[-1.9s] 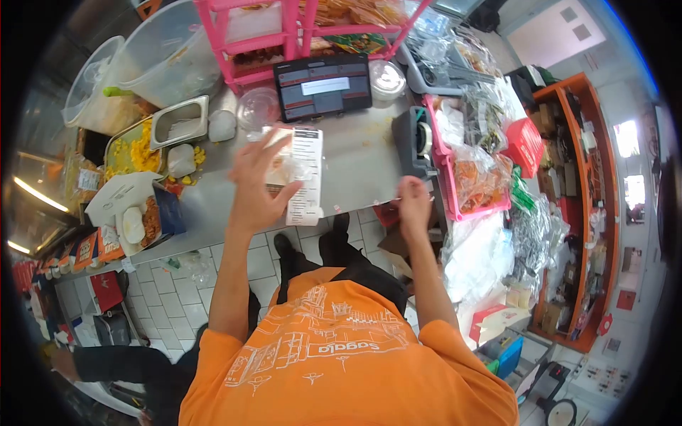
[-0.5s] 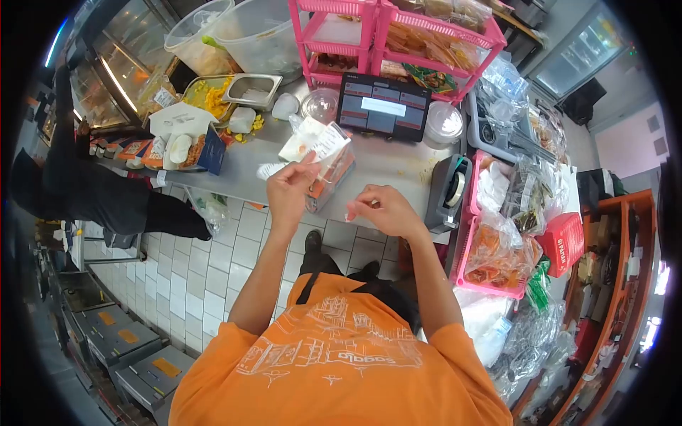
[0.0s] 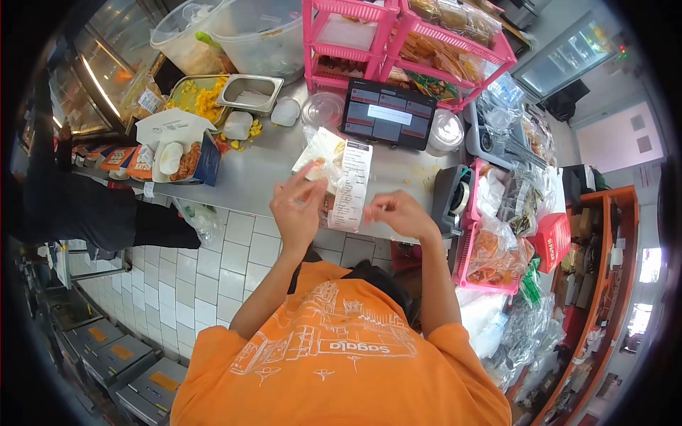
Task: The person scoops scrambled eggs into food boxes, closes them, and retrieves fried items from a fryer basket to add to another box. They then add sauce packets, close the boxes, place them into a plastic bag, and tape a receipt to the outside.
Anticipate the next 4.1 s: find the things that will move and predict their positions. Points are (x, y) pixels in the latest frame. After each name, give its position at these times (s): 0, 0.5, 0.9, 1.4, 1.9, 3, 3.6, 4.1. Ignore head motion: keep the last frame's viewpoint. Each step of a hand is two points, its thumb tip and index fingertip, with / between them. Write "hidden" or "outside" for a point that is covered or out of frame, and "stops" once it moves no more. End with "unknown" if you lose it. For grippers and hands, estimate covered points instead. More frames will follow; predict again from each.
closed food box with receipt attached: (332, 176) (328, 173) (326, 173) (327, 172) (347, 213) hidden hidden hidden
long paper receipt: hidden hidden hidden hidden hidden hidden (148, 189) (133, 160)
left hand: (327, 188)/(326, 183) (304, 167)/(301, 162) (308, 164)/(301, 152) (266, 169)/(265, 158) (309, 201)/(324, 197) (266, 341)/(262, 338) (183, 267)/(184, 265) (119, 158)/(120, 150)
right hand: (366, 212)/(369, 222) (343, 195)/(342, 207) (338, 194)/(339, 203) (455, 238)/(453, 238) (381, 222)/(388, 201) (472, 405)/(477, 396) (383, 279)/(385, 269) (131, 185)/(137, 170)

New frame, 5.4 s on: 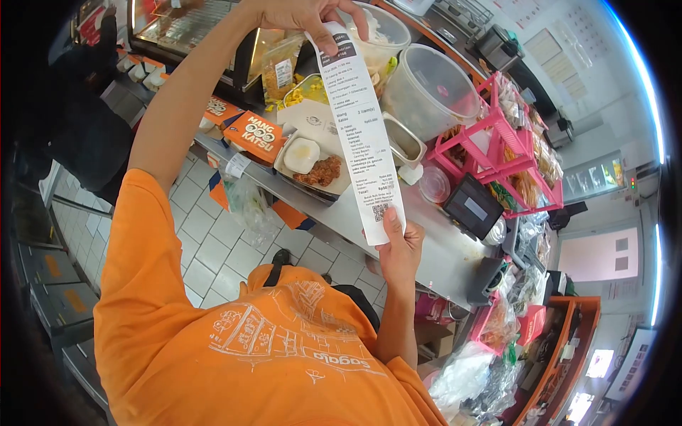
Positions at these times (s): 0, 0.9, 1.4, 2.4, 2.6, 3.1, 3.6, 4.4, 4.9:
long paper receipt: (359, 133) (467, 282) (471, 278) stops
open box with rice and fried cutlet: (313, 158) (313, 158) (313, 158) (338, 176) (370, 192) (438, 240) (445, 198) stops
light green scoop: hidden hidden hidden (317, 116) (317, 116) (317, 116) (317, 116) (301, 105) (393, 116)
left hand: (336, 59)/(363, 45) (488, 258)/(496, 253) (465, 295)/(476, 274) (311, 186)/(302, 178) (333, 186)/(332, 184) (344, 185)/(339, 179) (300, 93)/(296, 98) (285, 103)/(289, 99) (317, 108)/(320, 99)
right hand: (390, 211)/(370, 224) (455, 312)/(449, 308) (489, 295)/(502, 296) (366, 203)/(365, 204) (406, 212)/(401, 221) (456, 260)/(445, 264) (345, 109)/(348, 113) (313, 103)/(308, 106) (405, 123)/(396, 124)

